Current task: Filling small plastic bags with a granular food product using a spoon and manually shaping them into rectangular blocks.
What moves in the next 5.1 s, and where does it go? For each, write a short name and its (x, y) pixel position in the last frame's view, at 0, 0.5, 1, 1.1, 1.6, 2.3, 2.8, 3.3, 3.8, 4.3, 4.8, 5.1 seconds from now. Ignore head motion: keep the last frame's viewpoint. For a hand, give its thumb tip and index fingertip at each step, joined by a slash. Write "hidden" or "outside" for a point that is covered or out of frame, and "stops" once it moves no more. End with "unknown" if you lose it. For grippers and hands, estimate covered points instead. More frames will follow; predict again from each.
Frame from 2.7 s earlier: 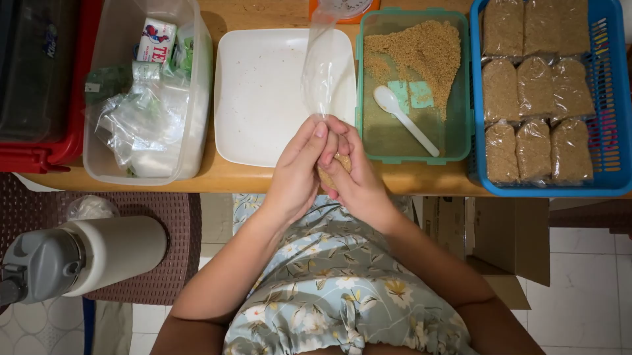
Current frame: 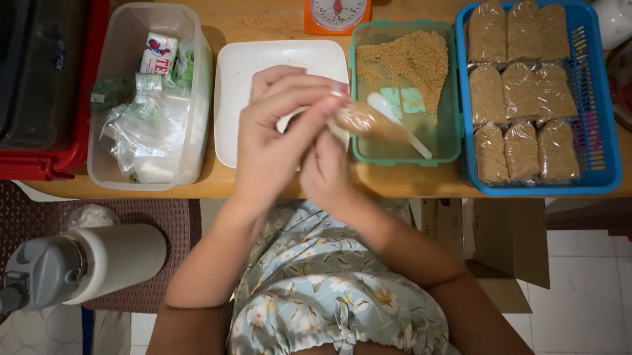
filled plastic bag of brown granules: (367, 122) (304, 139) (325, 140) (323, 142) (309, 128) (307, 152) (313, 157) (314, 155) (322, 161) (320, 164) (319, 147) (322, 159)
left hand: (337, 104)/(345, 98) (289, 129)/(304, 122) (324, 151)/(326, 135) (326, 151)/(327, 133) (326, 148)/(329, 127) (332, 151)/(334, 141) (328, 149)/(324, 124) (332, 140)/(335, 119) (311, 101)/(300, 72) (287, 66)/(268, 35) (328, 159)/(314, 108) (328, 171)/(323, 147)
right hand: (298, 132)/(290, 123) (322, 120)/(316, 144) (329, 126)/(332, 137) (330, 121)/(324, 122) (333, 126)/(326, 105) (336, 130)/(343, 107) (333, 133)/(335, 120) (327, 134)/(323, 127) (318, 128)/(299, 135) (307, 135)/(291, 141) (316, 127)/(320, 126) (325, 129)/(334, 131)

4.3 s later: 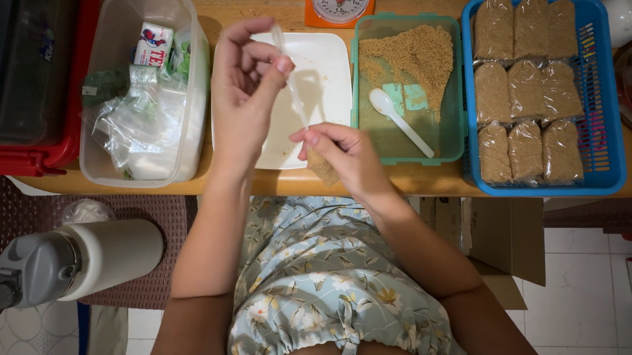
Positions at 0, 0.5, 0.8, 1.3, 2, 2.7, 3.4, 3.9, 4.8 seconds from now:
filled plastic bag of brown granules: (321, 163) (321, 145) (323, 157) (326, 163) (332, 161) (322, 144) (317, 141) (318, 160) (315, 203)
left hand: (289, 60)/(269, 27) (330, 157)/(315, 103) (329, 169)/(324, 144) (335, 175)/(330, 160) (340, 171)/(331, 161) (327, 145)/(319, 140) (313, 121)/(323, 116) (333, 158)/(333, 148) (336, 208)/(324, 203)
right hand: (308, 132)/(291, 138) (317, 124)/(321, 123) (327, 126)/(335, 128) (350, 101)/(350, 123) (341, 122)/(337, 125) (319, 162)/(329, 155) (323, 159)/(330, 167) (339, 151)/(326, 138) (346, 184)/(350, 185)

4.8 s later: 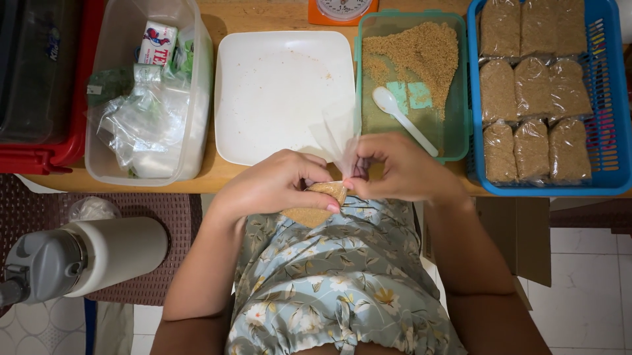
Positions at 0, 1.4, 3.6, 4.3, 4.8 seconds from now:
filled plastic bag of brown granules: (316, 203) (334, 151) (577, 28) (566, 21) (566, 27)
left hand: (338, 208)/(326, 203) (327, 156)/(320, 161) (320, 125)/(315, 108) (314, 122)/(310, 108) (143, 120)/(108, 107)
right hand: (347, 185)/(351, 185) (338, 132)/(349, 146) (591, 13)/(619, 4) (572, 26)/outside (461, 103)/(477, 59)

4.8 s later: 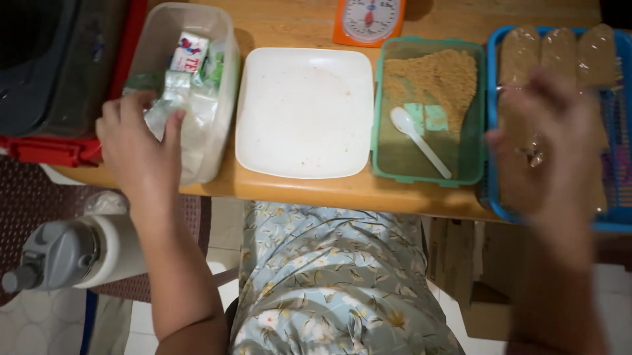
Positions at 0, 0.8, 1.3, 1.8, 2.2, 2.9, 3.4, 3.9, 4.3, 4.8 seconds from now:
clear narrow plastic bag: hidden (173, 111) (91, 59) (210, 74) (288, 115) (320, 122) (329, 127) (330, 122) (340, 129) (338, 126)
left hand: (182, 114)/(153, 98) (193, 134)/(183, 132) (113, 63)/(117, 75) (229, 79)/(230, 74) (240, 86)/(233, 79) (230, 93)/(237, 95) (249, 103)/(255, 106) (243, 102)/(250, 105) (259, 108)/(265, 112) (255, 105)/(262, 109)
right hand: (489, 128)/(510, 87) (348, 181)/(346, 148) (321, 174)/(317, 142) (284, 156)/(287, 132) (362, 148)/(359, 141) (401, 141)/(403, 125) (422, 132)/(415, 147) (414, 142)/(419, 136) (441, 127)/(431, 141) (432, 130)/(432, 146)

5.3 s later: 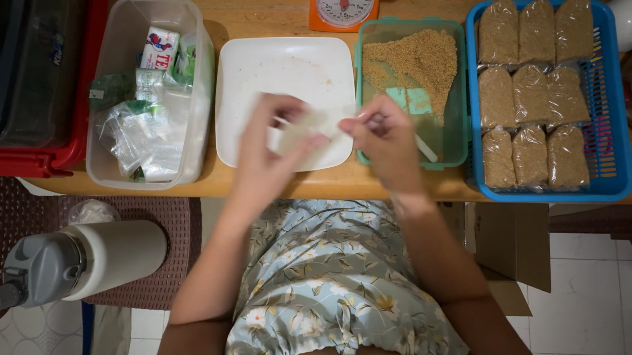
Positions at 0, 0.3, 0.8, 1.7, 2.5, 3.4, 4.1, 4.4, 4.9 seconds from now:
clear narrow plastic bag: (314, 126) (319, 117) (312, 109) (320, 118) (320, 119) (337, 109) (338, 100) (341, 97) (348, 94)
white plastic spoon: (417, 140) (417, 140) (417, 140) (417, 140) (417, 140) (402, 119) (455, 107) (439, 97) (421, 68)
left hand: (321, 134)/(296, 102) (328, 126)/(314, 118) (311, 118)/(309, 124) (310, 105)/(307, 108) (309, 107)/(308, 101) (331, 84)/(324, 83) (331, 77)/(327, 79) (333, 74)/(329, 80) (343, 72)/(337, 80)
right hand: (343, 122)/(356, 123) (315, 128)/(330, 123) (312, 133)/(311, 125) (332, 109)/(328, 124) (333, 110)/(331, 118) (410, 133)/(418, 131) (468, 120)/(472, 124) (449, 117)/(449, 118) (430, 80)/(427, 81)

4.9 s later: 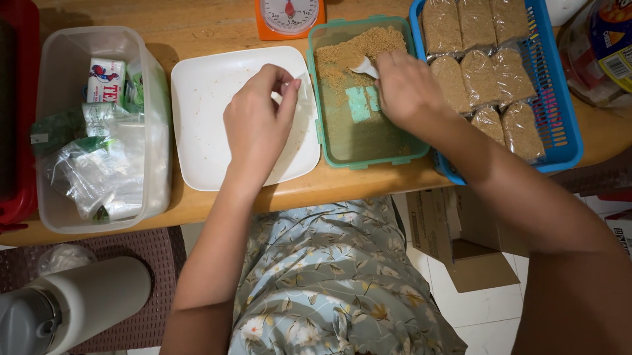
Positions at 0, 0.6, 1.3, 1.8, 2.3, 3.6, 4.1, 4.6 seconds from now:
clear narrow plastic bag: (303, 104) (317, 91) (329, 94) (330, 96) (327, 97) (301, 101) (305, 91) (306, 89)
white plastic spoon: (369, 69) (367, 68) (388, 96) (379, 99) (363, 83) (329, 70) (354, 109) (356, 65)
left hand: (293, 83)/(289, 91) (314, 66)/(308, 75) (331, 68)/(330, 76) (335, 72)/(334, 80) (330, 70)/(330, 76) (297, 59)/(289, 70) stops
right hand: (384, 76)/(382, 77) (371, 79)/(377, 76) (398, 111)/(404, 97) (389, 111)/(394, 101) (376, 83)/(384, 81) (346, 54)/(349, 49) (369, 111)/(366, 106) (379, 75)/(377, 74)

